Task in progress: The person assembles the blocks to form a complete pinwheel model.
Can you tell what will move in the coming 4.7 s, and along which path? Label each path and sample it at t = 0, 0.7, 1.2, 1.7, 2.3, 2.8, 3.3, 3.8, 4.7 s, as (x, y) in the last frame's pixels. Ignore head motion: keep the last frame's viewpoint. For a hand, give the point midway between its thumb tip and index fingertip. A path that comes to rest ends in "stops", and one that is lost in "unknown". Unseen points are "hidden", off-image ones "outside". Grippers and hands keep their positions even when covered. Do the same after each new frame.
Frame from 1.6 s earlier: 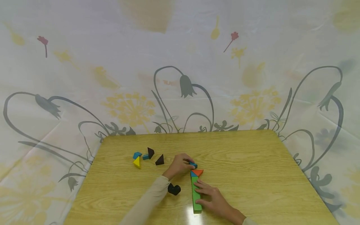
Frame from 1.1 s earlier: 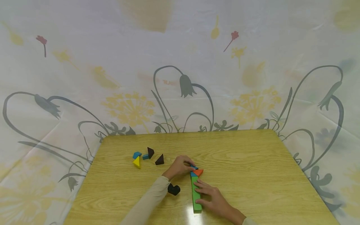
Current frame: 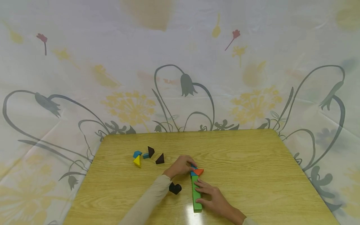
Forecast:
left hand: (198, 168) (197, 167) (197, 167) (198, 167) (198, 167) (197, 166) (187, 158) (174, 153) (156, 154)

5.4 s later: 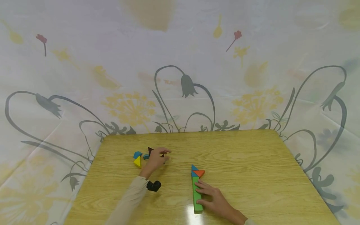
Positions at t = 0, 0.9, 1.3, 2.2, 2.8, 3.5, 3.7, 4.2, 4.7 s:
left hand: (172, 154) (197, 162) (200, 165) (201, 165) (202, 167) (201, 166) (199, 163) (184, 158) (166, 154)

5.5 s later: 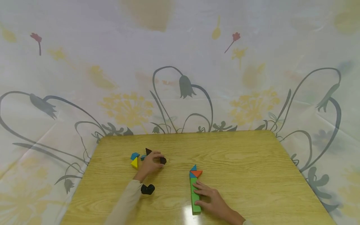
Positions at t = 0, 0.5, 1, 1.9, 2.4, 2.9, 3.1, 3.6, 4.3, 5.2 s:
dark brown triangular block: (163, 161) (165, 160) (166, 160) (181, 158) (188, 159) (190, 161) (191, 161) (191, 163) stops
left hand: (166, 160) (168, 159) (170, 159) (184, 157) (190, 158) (193, 160) (194, 161) (194, 161) (196, 164) (198, 165)

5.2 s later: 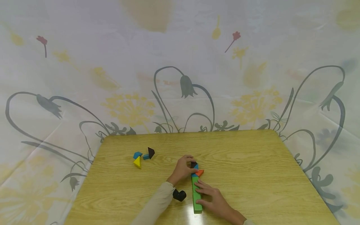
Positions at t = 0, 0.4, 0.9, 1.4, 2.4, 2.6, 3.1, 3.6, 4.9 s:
yellow triangular block: (138, 162) (138, 162) (138, 162) (138, 162) (138, 162) (138, 162) (138, 162) (139, 163) (145, 166)
left hand: (199, 165) (199, 165) (199, 163) (186, 159) (154, 160) (149, 161) (141, 160) (143, 161) (148, 164)

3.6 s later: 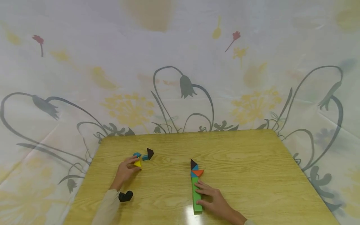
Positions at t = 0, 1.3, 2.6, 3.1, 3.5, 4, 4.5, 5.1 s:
small blue triangular block: (145, 157) (145, 157) (148, 158) (152, 159) (158, 157) (170, 161) (178, 162) (184, 165)
left hand: (142, 162) (148, 165) (153, 155) (157, 158) (161, 154) (173, 158) (181, 160) (187, 162)

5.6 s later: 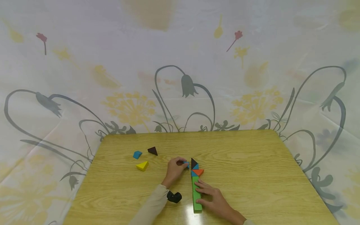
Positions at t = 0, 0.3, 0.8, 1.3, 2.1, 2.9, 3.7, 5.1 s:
left hand: (189, 161) (189, 162) (191, 163) (190, 163) (194, 161) (199, 162) (197, 162) (186, 154)

